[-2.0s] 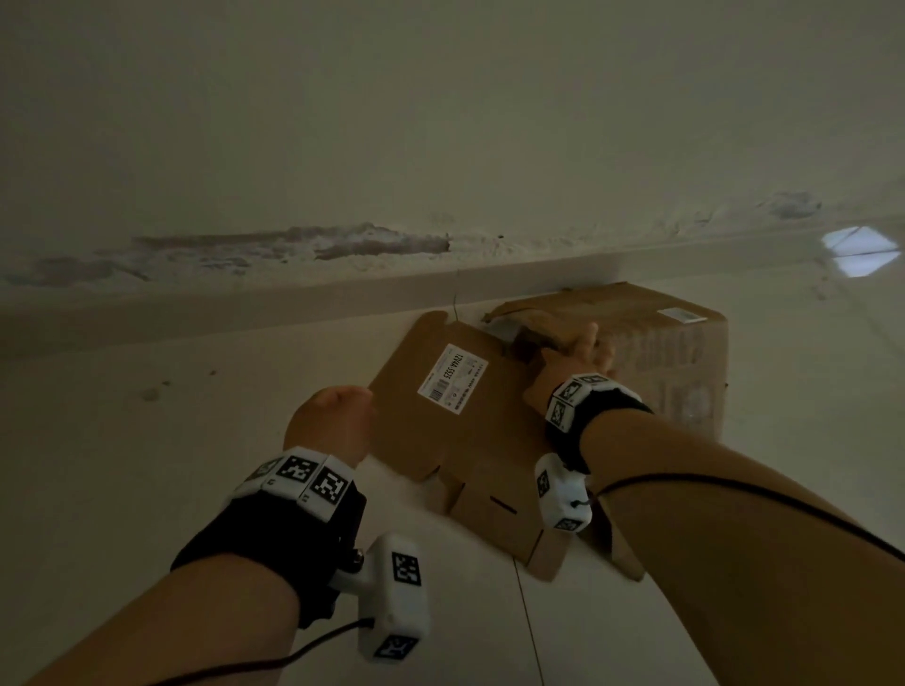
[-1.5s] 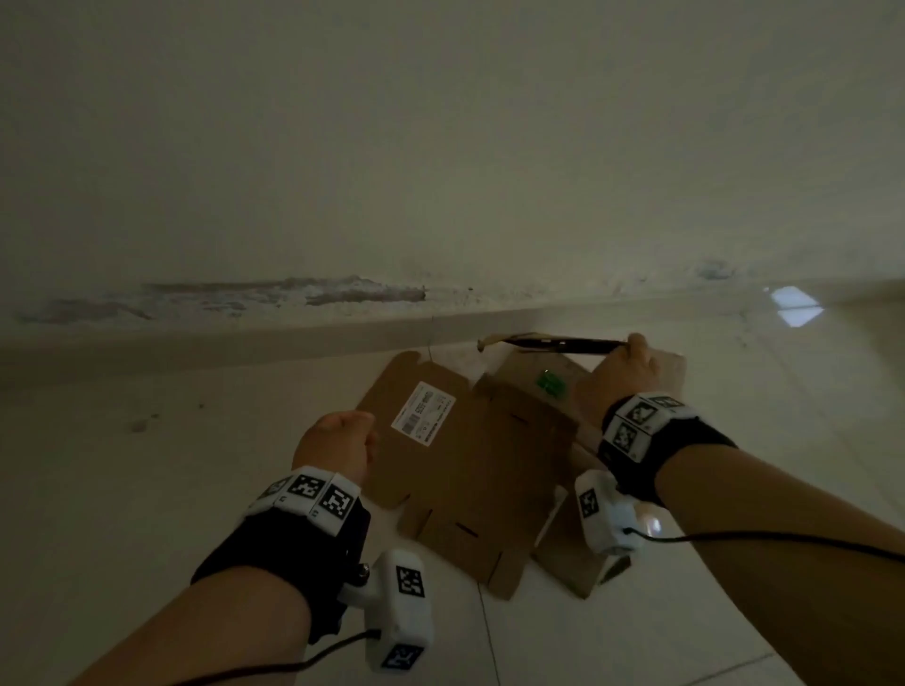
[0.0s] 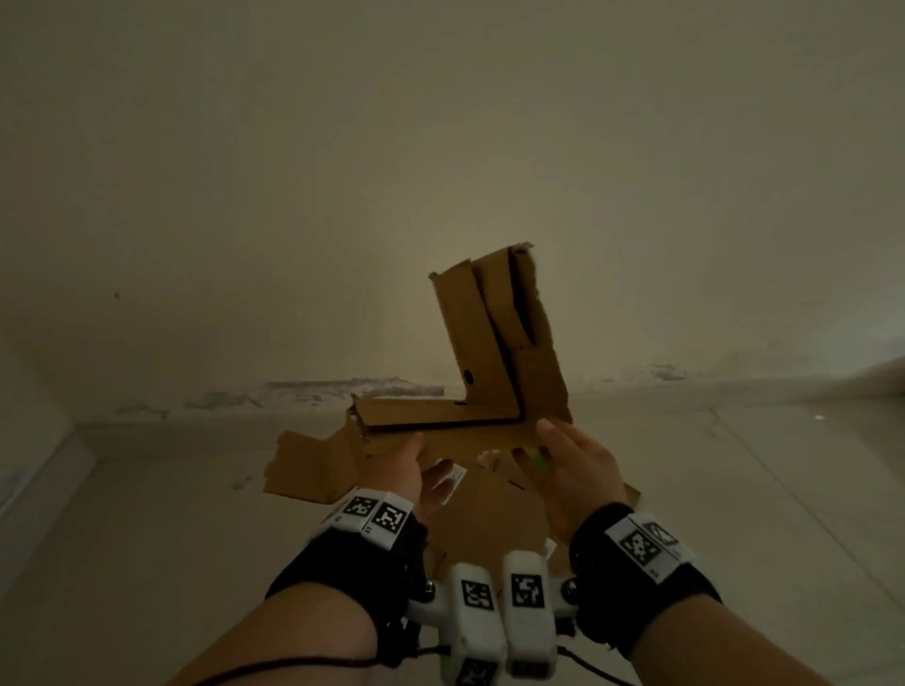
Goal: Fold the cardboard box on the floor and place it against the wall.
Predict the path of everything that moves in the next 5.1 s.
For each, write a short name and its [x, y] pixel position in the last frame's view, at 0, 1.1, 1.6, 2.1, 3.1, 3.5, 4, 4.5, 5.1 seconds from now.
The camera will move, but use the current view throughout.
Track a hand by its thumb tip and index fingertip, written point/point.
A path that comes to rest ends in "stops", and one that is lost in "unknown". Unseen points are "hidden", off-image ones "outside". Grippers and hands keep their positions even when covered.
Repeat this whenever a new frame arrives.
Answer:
torn cardboard box with black printed text: [488, 382] [539, 401] [481, 386] [437, 391] [447, 397] [422, 372] [351, 386] [253, 444] [226, 499]
left hand: [424, 432]/[434, 436] [447, 438]/[430, 377] [429, 424]/[372, 379] [399, 394]/[418, 381] [399, 390]/[398, 394] [357, 433]/[311, 436] [234, 434]/[229, 418] [146, 484]/[143, 482] [107, 557]/[103, 551]
right hand: [537, 426]/[535, 418] [593, 423]/[593, 420] [558, 440]/[541, 404] [523, 481]/[510, 417] [527, 440]/[522, 432] [509, 427]/[508, 438] [421, 423]/[420, 426] [310, 464]/[314, 461] [262, 506]/[280, 502]

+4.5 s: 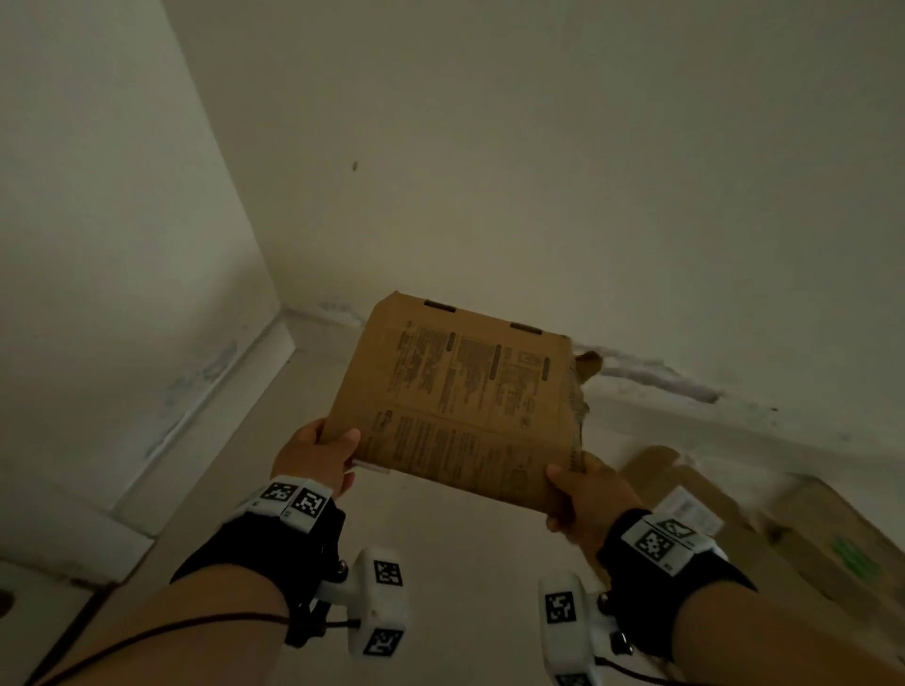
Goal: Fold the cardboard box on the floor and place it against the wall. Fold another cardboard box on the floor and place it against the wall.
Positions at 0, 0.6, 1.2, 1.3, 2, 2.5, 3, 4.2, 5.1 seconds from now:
torn cardboard box with black printed text: [460, 399] [398, 436] [386, 437] [385, 435] [353, 405] [355, 415] stops
small brown mailer box with white label: [707, 523] [707, 523] [707, 523] [707, 523] [707, 523] [707, 523] [707, 523] [729, 577] [735, 458]
left hand: [354, 429]/[348, 420] [298, 485]/[293, 469] [298, 489]/[299, 480] [297, 489]/[297, 481] [305, 478]/[305, 471] [314, 468]/[315, 461] [441, 462]/[440, 452] [545, 503]/[547, 490] [574, 440]/[567, 426]
right hand: [549, 470]/[548, 462] [453, 476]/[469, 472] [435, 488]/[461, 493] [434, 491]/[457, 493] [408, 479]/[414, 458] [428, 471]/[451, 443] [578, 516]/[585, 500] [659, 665]/[658, 598] [694, 521]/[717, 458]

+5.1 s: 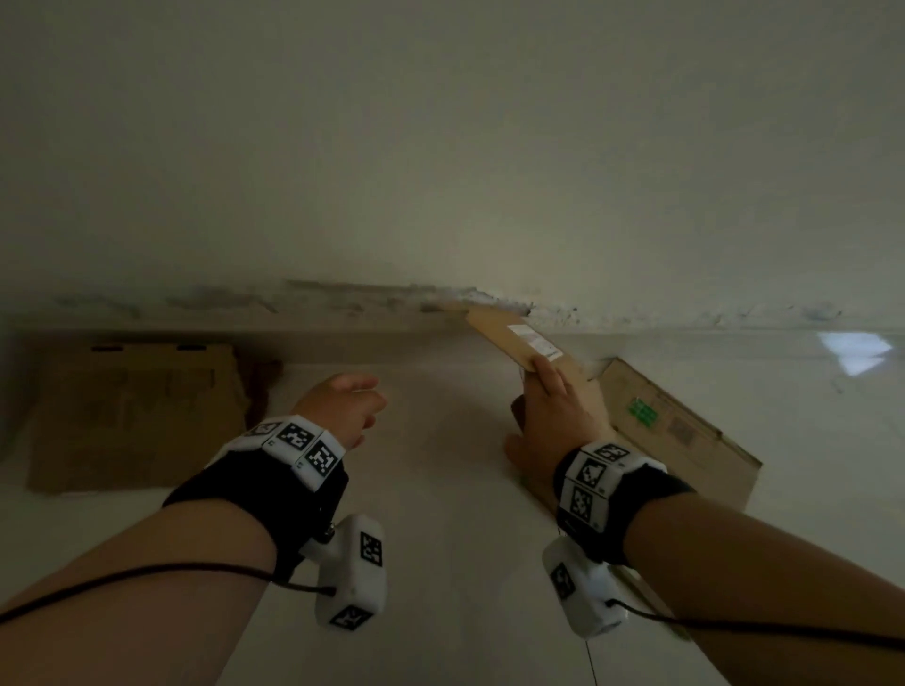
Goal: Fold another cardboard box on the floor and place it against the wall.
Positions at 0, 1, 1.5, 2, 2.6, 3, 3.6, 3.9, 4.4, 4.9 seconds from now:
small brown mailer box with white label: [544, 361] hidden hidden hidden hidden hidden hidden hidden outside [28, 405]
left hand: [383, 389]/[381, 374] outside/[9, 464] unknown

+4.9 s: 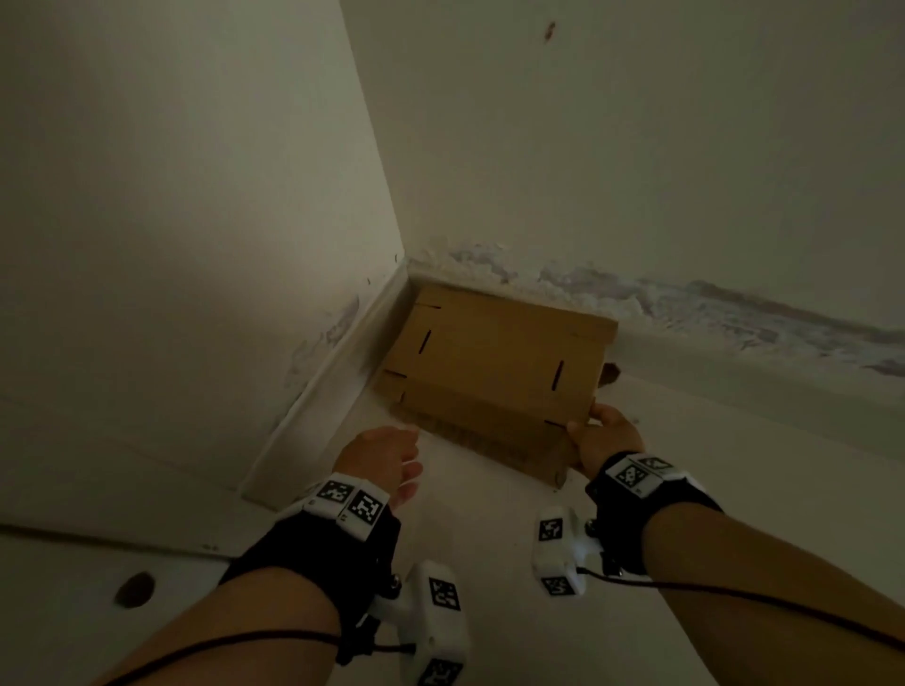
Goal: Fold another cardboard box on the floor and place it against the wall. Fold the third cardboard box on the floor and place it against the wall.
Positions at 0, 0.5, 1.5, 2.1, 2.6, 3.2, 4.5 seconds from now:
small brown mailer box with white label: [492, 368] [475, 378] [425, 348] stops
left hand: [408, 434]/[418, 430] [416, 437]/[419, 434] outside outside outside outside unknown
right hand: [566, 420]/[578, 410] [557, 438]/[586, 407] outside outside outside outside unknown

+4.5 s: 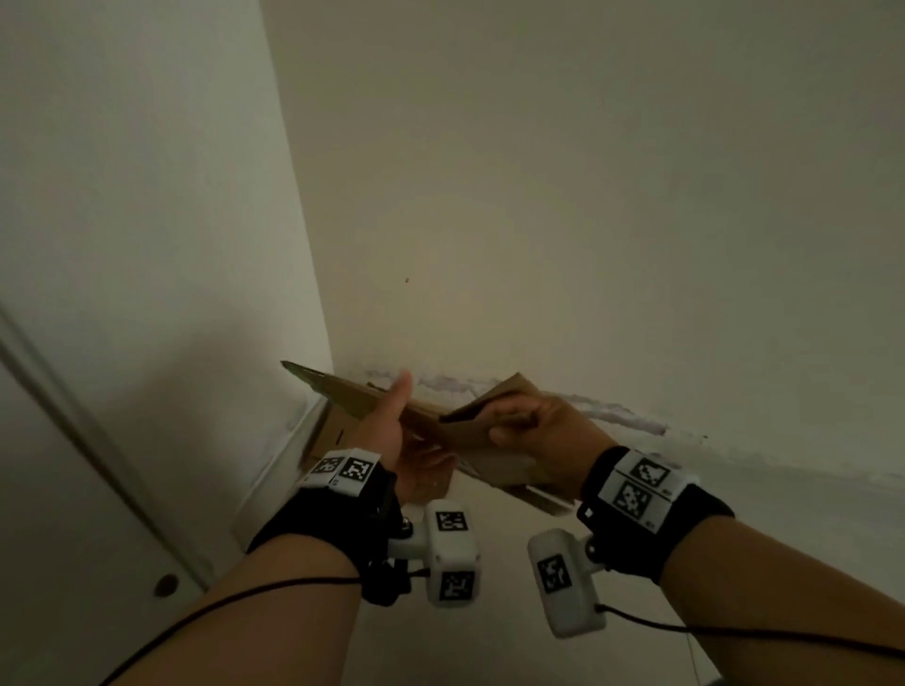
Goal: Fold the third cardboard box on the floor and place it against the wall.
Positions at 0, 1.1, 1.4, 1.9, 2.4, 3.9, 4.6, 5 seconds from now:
cardboard box with green tape and red logo: [445, 424] [486, 359] [480, 355] [475, 355] [384, 389] [382, 413] [384, 370] [370, 391]
left hand: [414, 373]/[431, 412] [459, 419]/[460, 391] [449, 383]/[396, 385] [478, 385]/[464, 394] [370, 414]/[361, 418] [381, 461]/[355, 463] [388, 426]/[378, 433] [363, 420]/[353, 447]
right hand: [486, 436]/[476, 423] [512, 416]/[515, 393] [517, 403]/[517, 389] [512, 404]/[506, 387] [441, 433]/[461, 414] [424, 442]/[442, 444] [442, 396]/[436, 393] [444, 401]/[436, 404]

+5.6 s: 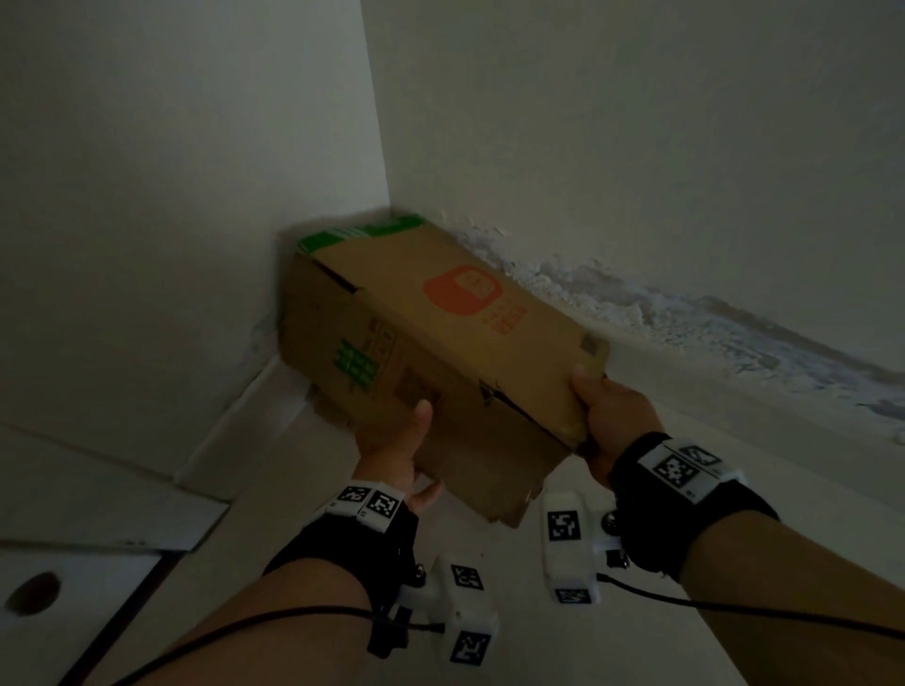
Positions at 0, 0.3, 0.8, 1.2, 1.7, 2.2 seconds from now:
cardboard box with green tape and red logo: [438, 354] [433, 362] [458, 378] [444, 383] [439, 392] [434, 404]
left hand: [432, 399]/[404, 414] [431, 403]/[403, 422] [456, 419]/[438, 442] [434, 422]/[411, 442] [429, 420]/[401, 446] [412, 463]/[360, 474]
right hand: [569, 362]/[558, 370] [567, 354]/[570, 368] [554, 413]/[587, 361] [517, 458]/[553, 379] [508, 449]/[570, 389] [505, 459]/[571, 415]

